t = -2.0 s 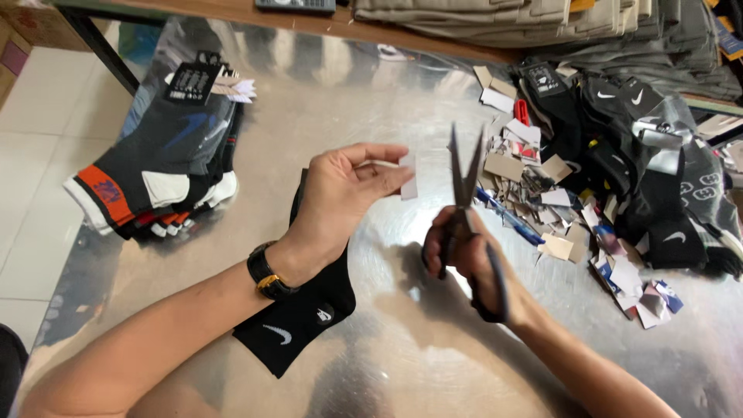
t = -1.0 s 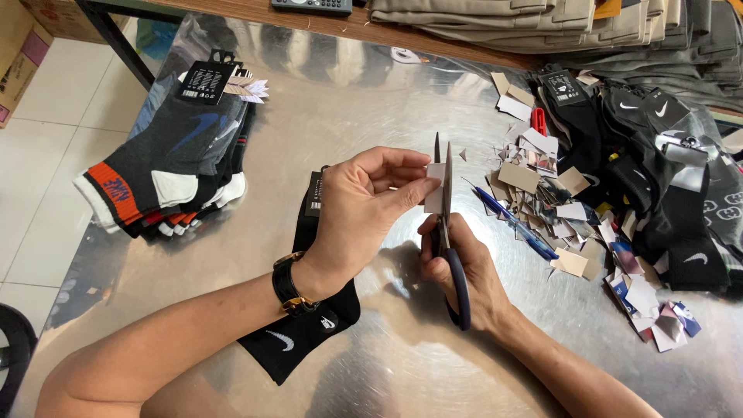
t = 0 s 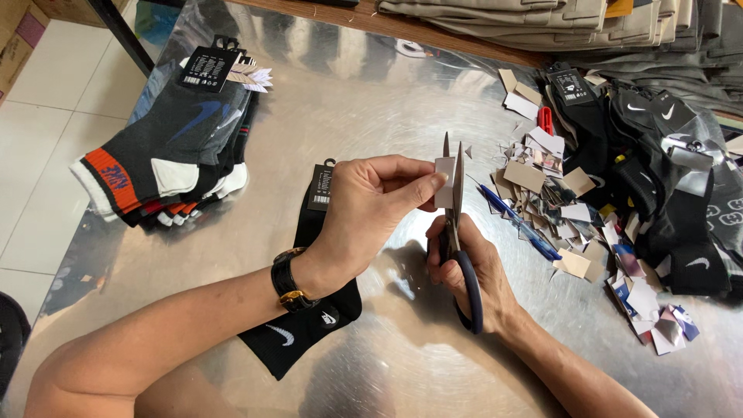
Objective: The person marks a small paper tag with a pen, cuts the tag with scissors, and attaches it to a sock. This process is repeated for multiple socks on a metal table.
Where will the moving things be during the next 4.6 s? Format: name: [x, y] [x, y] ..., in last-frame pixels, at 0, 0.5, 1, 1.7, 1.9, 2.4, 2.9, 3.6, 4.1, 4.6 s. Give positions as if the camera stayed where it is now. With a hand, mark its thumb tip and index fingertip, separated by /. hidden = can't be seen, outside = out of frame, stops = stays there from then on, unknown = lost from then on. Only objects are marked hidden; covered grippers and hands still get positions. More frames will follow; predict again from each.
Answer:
scissors with dark blue handles: [453, 225] [455, 227] [454, 228] [453, 228] [454, 228] [456, 224] [460, 221] [461, 221] [481, 212] [511, 191]
small paper tag: [445, 182] [446, 182] [444, 182] [439, 183] [437, 183] [434, 184] [430, 186] [423, 189] [418, 186] [459, 222]
left hand: [434, 182]/[441, 173] [435, 182]/[441, 174] [433, 180]/[441, 174] [430, 180]/[437, 174] [430, 181]/[437, 176] [427, 179]/[434, 173] [425, 176]/[432, 175] [423, 179]/[427, 178] [418, 178]/[421, 174] [450, 229]/[467, 222]
right hand: [445, 267]/[431, 238] [452, 265]/[430, 241] [452, 267]/[431, 244] [452, 266]/[436, 245] [454, 267]/[439, 245] [456, 264]/[442, 247] [462, 262]/[451, 246] [464, 261]/[457, 249] [482, 232]/[458, 228] [476, 216]/[486, 193]

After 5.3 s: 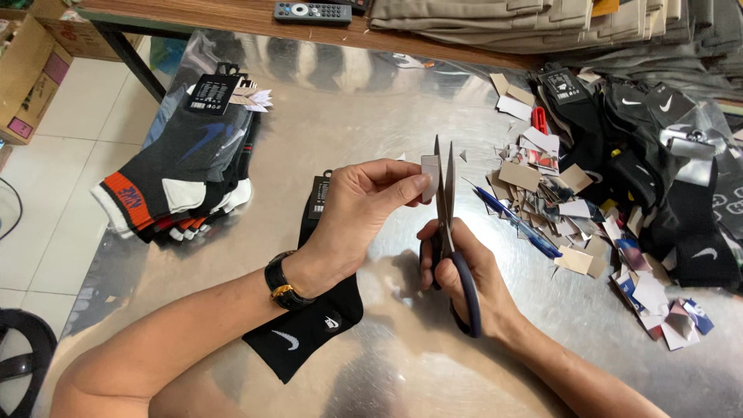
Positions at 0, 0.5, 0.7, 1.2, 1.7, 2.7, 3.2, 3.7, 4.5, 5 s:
scissors with dark blue handles: [446, 230] [441, 231] [441, 231] [480, 211] [510, 189] [441, 226] [442, 227] [444, 226] [450, 225] [456, 225]
small paper tag: [430, 178] [427, 177] [425, 178] [425, 180] [438, 208] [420, 172] [421, 174] stops
left hand: [419, 184]/[428, 179] [414, 185]/[422, 175] [415, 183]/[422, 175] [417, 189]/[429, 184] [434, 220]/[443, 213] [409, 178]/[414, 180] [411, 181]/[416, 183] [412, 180]/[414, 183] [413, 182]/[413, 186] [414, 185]/[416, 189]
right hand: [443, 266]/[422, 240] [424, 265]/[422, 243] [426, 264]/[425, 246] [463, 230]/[450, 211] [459, 212]/[478, 189] [443, 256]/[415, 234] [443, 253]/[417, 237] [450, 256]/[426, 244] [459, 259]/[441, 252] [464, 259]/[453, 252]

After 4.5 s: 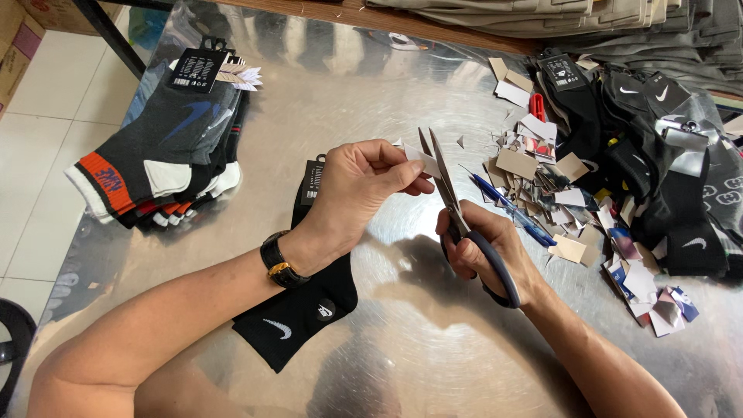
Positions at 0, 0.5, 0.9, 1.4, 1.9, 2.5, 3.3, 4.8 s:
scissors with dark blue handles: [454, 211] [459, 212] [459, 212] [512, 184] [572, 173] [507, 276] [492, 270] [493, 263]
small paper tag: [423, 163] [422, 164] [420, 163] [397, 149] [402, 178] [408, 219] [432, 266] [428, 270]
left hand: [416, 168]/[416, 172] [417, 171]/[418, 175] [416, 169]/[420, 173] [395, 157]/[392, 160] [496, 210]/[513, 201] [411, 223]/[404, 227] [429, 279]/[438, 257] [423, 277]/[425, 277]
right hand: [463, 246]/[442, 240] [468, 246]/[454, 240] [465, 243]/[454, 238] [527, 193]/[482, 196] [616, 181]/[541, 183] [519, 303]/[521, 267] [435, 291]/[441, 257] [484, 284]/[483, 260]

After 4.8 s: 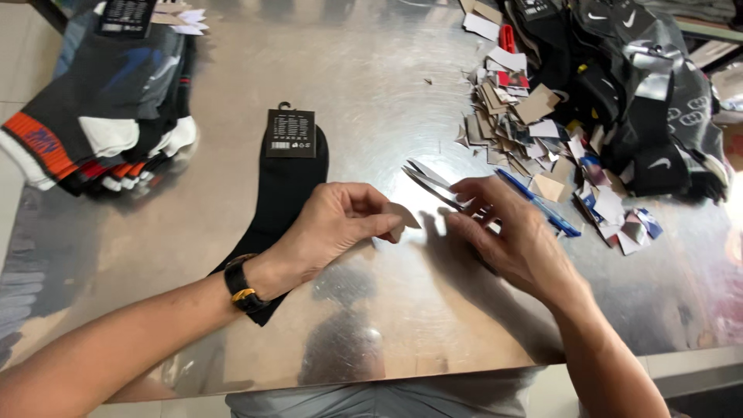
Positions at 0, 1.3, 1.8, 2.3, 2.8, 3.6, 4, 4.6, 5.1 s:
scissors with dark blue handles: [467, 206] [572, 151] stops
small paper tag: [402, 216] [396, 222] [399, 213] [377, 216] [380, 210] [385, 197] [376, 194] stops
blue ballpoint pen: [537, 203] [538, 168] [442, 175] [457, 185] [488, 169] [477, 200] [465, 194] [454, 204] [455, 207]
left hand: [396, 221]/[398, 222] [397, 229]/[394, 218] [390, 224]/[405, 219] [375, 236]/[377, 216] [375, 219]/[373, 210] [386, 271]/[396, 213] [377, 264]/[386, 214] [371, 254]/[384, 214] [365, 250]/[376, 225]
right hand: [458, 224]/[456, 202] [529, 175]/[537, 162] [445, 159]/[443, 155] [456, 179]/[437, 167] [474, 162]/[464, 184] [429, 206]/[435, 202] [406, 206]/[420, 200] [399, 212]/[414, 205] [396, 214]/[412, 204]

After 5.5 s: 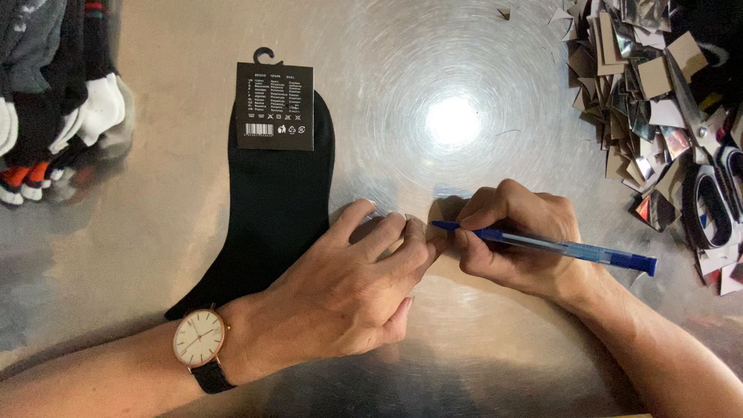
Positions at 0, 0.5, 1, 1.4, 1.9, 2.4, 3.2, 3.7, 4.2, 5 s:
blue ballpoint pen: [544, 245] [547, 238] [548, 233] [571, 212] [551, 215] [555, 212] [556, 214] [556, 221] [551, 232] [545, 227]
left hand: [407, 291]/[426, 255] [401, 290]/[417, 257] [401, 291]/[419, 257] [401, 289]/[432, 243] [402, 290]/[431, 245] [401, 280]/[421, 244] [401, 288]/[423, 241] [398, 287]/[423, 239] [394, 281]/[422, 234] [401, 275]/[415, 240]
right hand: [451, 240]/[477, 225] [457, 226]/[483, 218] [460, 217]/[486, 211] [477, 204]/[498, 200] [469, 210]/[491, 205] [471, 213]/[490, 207] [472, 222]/[493, 222] [468, 232]/[495, 229] [462, 244]/[488, 239] [462, 230]/[481, 222]

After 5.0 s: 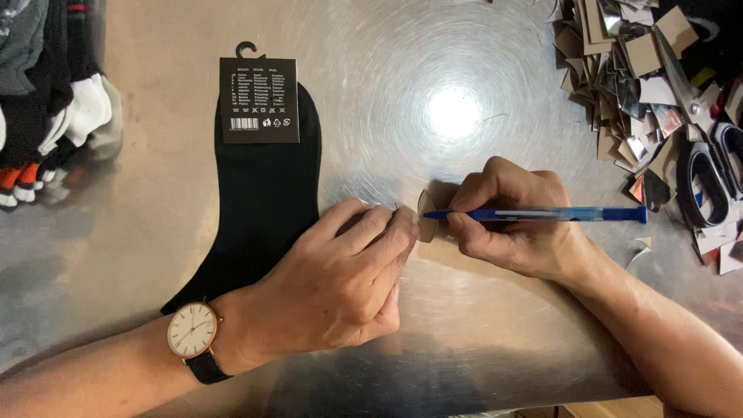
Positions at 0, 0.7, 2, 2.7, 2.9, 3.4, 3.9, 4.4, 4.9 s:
small paper tag: [426, 216] [426, 216] [433, 221] [446, 223] [434, 212] stops
blue ballpoint pen: [535, 215] [538, 219] outside [651, 271] [567, 210] [553, 230] [549, 224] [544, 221] [540, 215]
left hand: [389, 269]/[403, 233] [389, 273]/[398, 235] [396, 286]/[420, 239] [400, 290]/[428, 236] [402, 286]/[431, 234] [407, 290]/[415, 244] [400, 287]/[414, 243] [399, 282]/[414, 242] [402, 279]/[413, 241]
right hand: [452, 220]/[471, 212] [454, 232]/[476, 226] [690, 327]/[672, 298] [592, 249]/[564, 241] [487, 221]/[491, 213] [468, 223]/[490, 217] [465, 219]/[485, 213] [463, 213]/[482, 204] [460, 205]/[479, 197]

